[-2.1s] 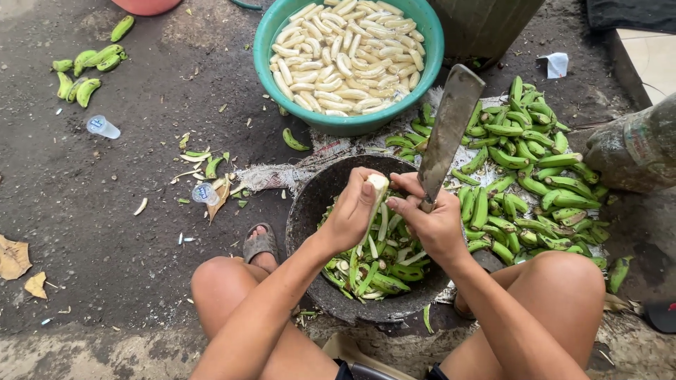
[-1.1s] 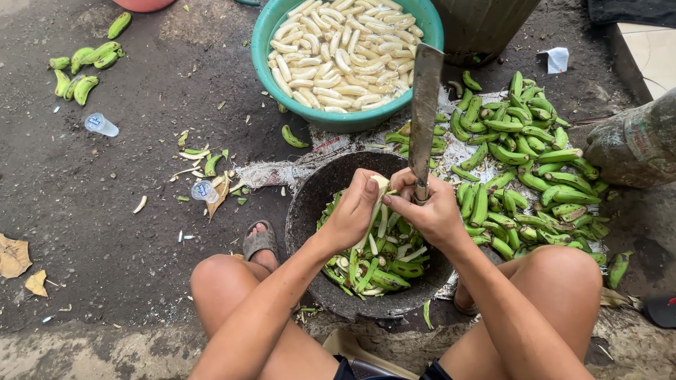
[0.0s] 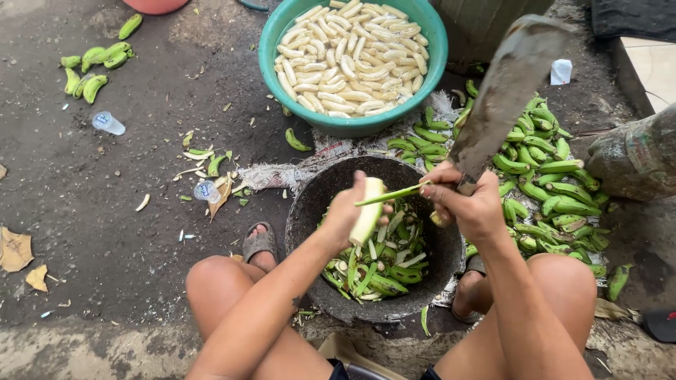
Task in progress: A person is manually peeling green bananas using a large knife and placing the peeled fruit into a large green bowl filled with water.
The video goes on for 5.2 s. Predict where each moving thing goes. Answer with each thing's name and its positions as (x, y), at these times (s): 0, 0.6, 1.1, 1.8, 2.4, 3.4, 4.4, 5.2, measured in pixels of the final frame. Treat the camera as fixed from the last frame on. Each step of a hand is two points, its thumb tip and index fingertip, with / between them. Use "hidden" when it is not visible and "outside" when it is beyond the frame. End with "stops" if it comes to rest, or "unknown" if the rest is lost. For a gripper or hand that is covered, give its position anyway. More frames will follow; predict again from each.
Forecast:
large metal cleaver knife: (501, 111) (432, 142) (423, 143) (422, 121) (428, 163) (410, 134) (434, 133) (365, 208)
partly peeled banana: (368, 210) (353, 193) (381, 190) (383, 195) (322, 164) (376, 200) (328, 187) (313, 180)
left hand: (360, 171)/(384, 194) (344, 160)/(372, 168) (387, 191)/(396, 176) (396, 198)/(396, 176) (302, 141)/(313, 126) (370, 190)/(380, 201) (299, 147)/(330, 164) (282, 135)/(317, 155)
right hand: (422, 187)/(426, 184) (406, 201)/(404, 186) (394, 188)/(395, 179) (401, 188)/(397, 190) (405, 225)/(402, 226) (385, 206)/(383, 199) (404, 187)/(407, 198) (401, 218)/(387, 269)

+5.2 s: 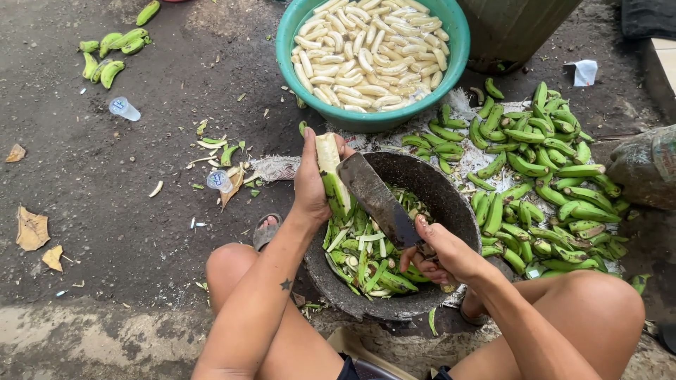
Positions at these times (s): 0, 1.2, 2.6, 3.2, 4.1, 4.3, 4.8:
large metal cleaver knife: (382, 206) (376, 211) (377, 207) (397, 204) (452, 145) (411, 173) (465, 139)
partly peeled banana: (333, 175) (339, 173) (350, 174) (348, 157) (385, 86) (384, 62) (384, 62)
left hand: (303, 129)/(338, 150) (304, 138)/(338, 150) (318, 139)/(351, 150) (329, 132)/(356, 130) (365, 135)/(375, 115) (380, 148)/(410, 137) (396, 218)/(395, 211)
right hand: (420, 218)/(403, 269) (404, 221)/(386, 285) (403, 220)/(385, 275) (420, 222)/(455, 234) (477, 183)/(441, 217) (450, 190)/(424, 251) (491, 168)/(444, 214)

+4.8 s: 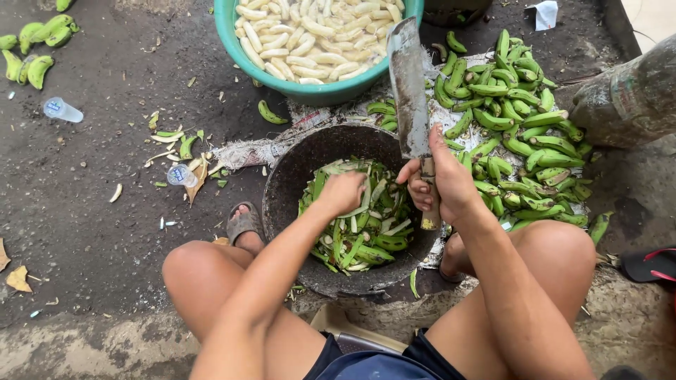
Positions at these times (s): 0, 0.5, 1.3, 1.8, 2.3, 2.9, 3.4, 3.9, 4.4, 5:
large metal cleaver knife: (411, 100) (392, 104) (341, 176) (345, 180) (343, 168) (418, 90) (360, 136) (336, 164) (330, 150) (346, 172)
green banana: hidden hidden (349, 156) (357, 168) (354, 175) (359, 176) (342, 159) (342, 166) (348, 161) (279, 138)
left hand: (365, 190)/(364, 183) (335, 207)/(332, 206) (358, 184)/(364, 135) (375, 212)/(369, 149) (376, 187)/(370, 165) (352, 181)/(354, 141) (349, 179)/(352, 137) (376, 190)/(354, 147) (365, 161)/(359, 147) (296, 140)/(294, 121)
right hand: (440, 129)/(400, 182) (420, 133)/(390, 184) (374, 197)/(406, 209) (378, 193)/(409, 205) (377, 181)/(408, 196) (378, 159)/(387, 186) (400, 166)/(372, 196) (373, 183)/(389, 208) (371, 176)/(394, 201) (379, 189)/(352, 227)

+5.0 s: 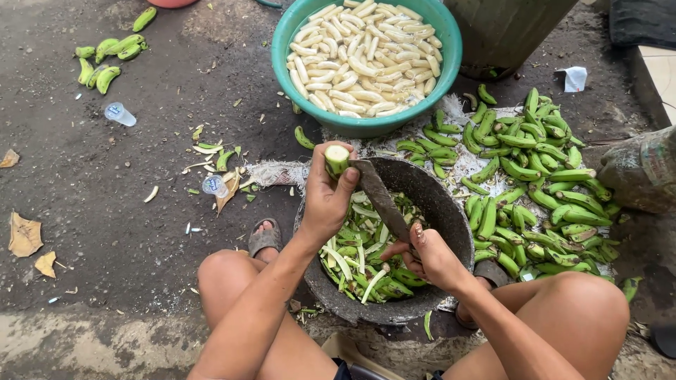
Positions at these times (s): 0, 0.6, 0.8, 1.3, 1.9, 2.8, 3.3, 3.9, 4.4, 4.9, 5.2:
large metal cleaver knife: (383, 203) (382, 204) (381, 201) (398, 196) (386, 202) (390, 200) (378, 201) (375, 204) (388, 201) (385, 201) (375, 211)
green banana: (337, 164) (338, 164) (332, 160) (327, 154) (338, 168) (325, 161) (335, 162) (317, 158) (310, 162) (343, 170) (329, 166)
left hand: (354, 168)/(351, 150) (318, 157)/(343, 150) (308, 152)/(335, 148) (322, 150)/(337, 140) (345, 169)/(353, 155) (298, 149)/(343, 143) (323, 163)/(352, 152) (274, 140)/(309, 135) (268, 138)/(304, 137) (327, 168)/(354, 164) (296, 153)/(341, 145)
right hand: (415, 223)/(382, 256) (413, 224)/(397, 248) (412, 222)/(419, 253) (435, 216)/(402, 256) (423, 220)/(395, 261) (426, 221)/(391, 266) (415, 224)/(390, 259) (406, 228)/(400, 263) (419, 219)/(406, 264) (422, 222)/(400, 266) (409, 232)/(393, 274)

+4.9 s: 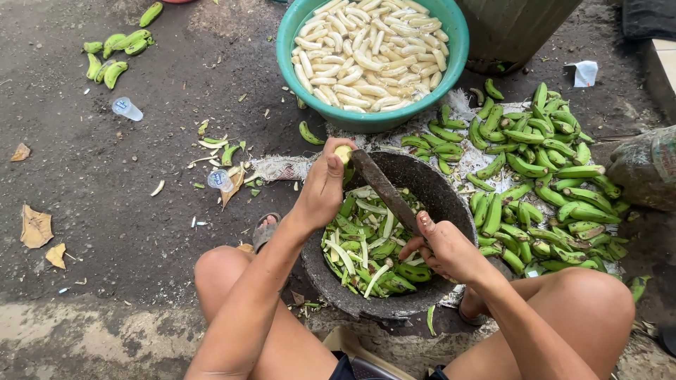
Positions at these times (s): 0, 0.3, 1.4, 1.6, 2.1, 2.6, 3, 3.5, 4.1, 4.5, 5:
large metal cleaver knife: (387, 193) (376, 204) (386, 191) (381, 194) (373, 213) (383, 191) (373, 209) (389, 198) (374, 200) (370, 216) (392, 188)
green banana: (344, 161) (329, 157) (345, 164) (343, 162) (312, 149) (343, 168) (334, 164) (332, 164) (339, 167) (323, 158) (317, 151)
left hand: (328, 159)/(356, 155) (297, 143)/(342, 136) (327, 143)/(363, 135) (320, 140)/(357, 126) (274, 131)/(308, 115) (312, 139)/(350, 140) (315, 140)/(343, 146) (295, 128)/(337, 132) (308, 140)/(346, 145) (281, 134)/(326, 134) (273, 125)/(315, 120)
right hand: (423, 215)/(401, 258) (410, 224)/(394, 267) (423, 215)/(398, 252) (414, 219)/(393, 258) (406, 229)/(393, 282) (416, 215)/(389, 253) (407, 231)/(395, 278) (423, 223)/(394, 261) (408, 225)/(388, 269) (404, 240)/(411, 281) (425, 212)/(408, 257)

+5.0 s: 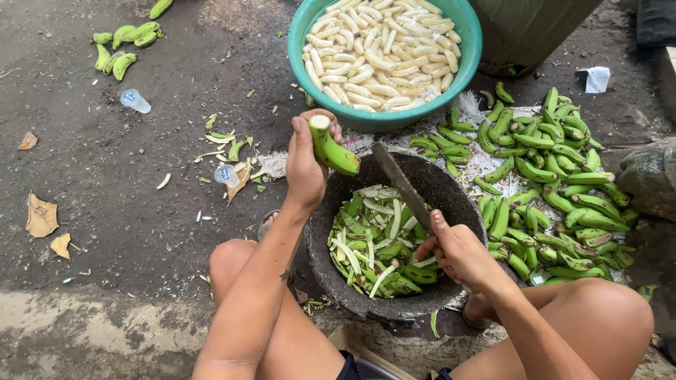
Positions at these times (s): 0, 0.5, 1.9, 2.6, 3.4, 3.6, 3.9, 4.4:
large metal cleaver knife: (404, 189) (392, 193) (496, 131) (484, 155) (475, 141) (450, 137) (451, 139) (597, 119)
green banana: (332, 149) (357, 163) (417, 196) (411, 203) (410, 202) (410, 201) (409, 205) (364, 179)
left hand: (289, 122)/(330, 118) (331, 136)/(368, 144) (417, 195)/(435, 181) (407, 177)/(428, 189) (405, 176)/(421, 196) (406, 176)/(417, 199) (409, 175)/(420, 201) (358, 136)/(385, 158)
right hand: (437, 214)/(417, 259) (429, 221)/(398, 265) (427, 201)/(424, 191) (422, 201)/(431, 190) (419, 196)/(429, 195) (421, 192)/(426, 196) (425, 195)/(429, 200) (483, 187)/(485, 191)

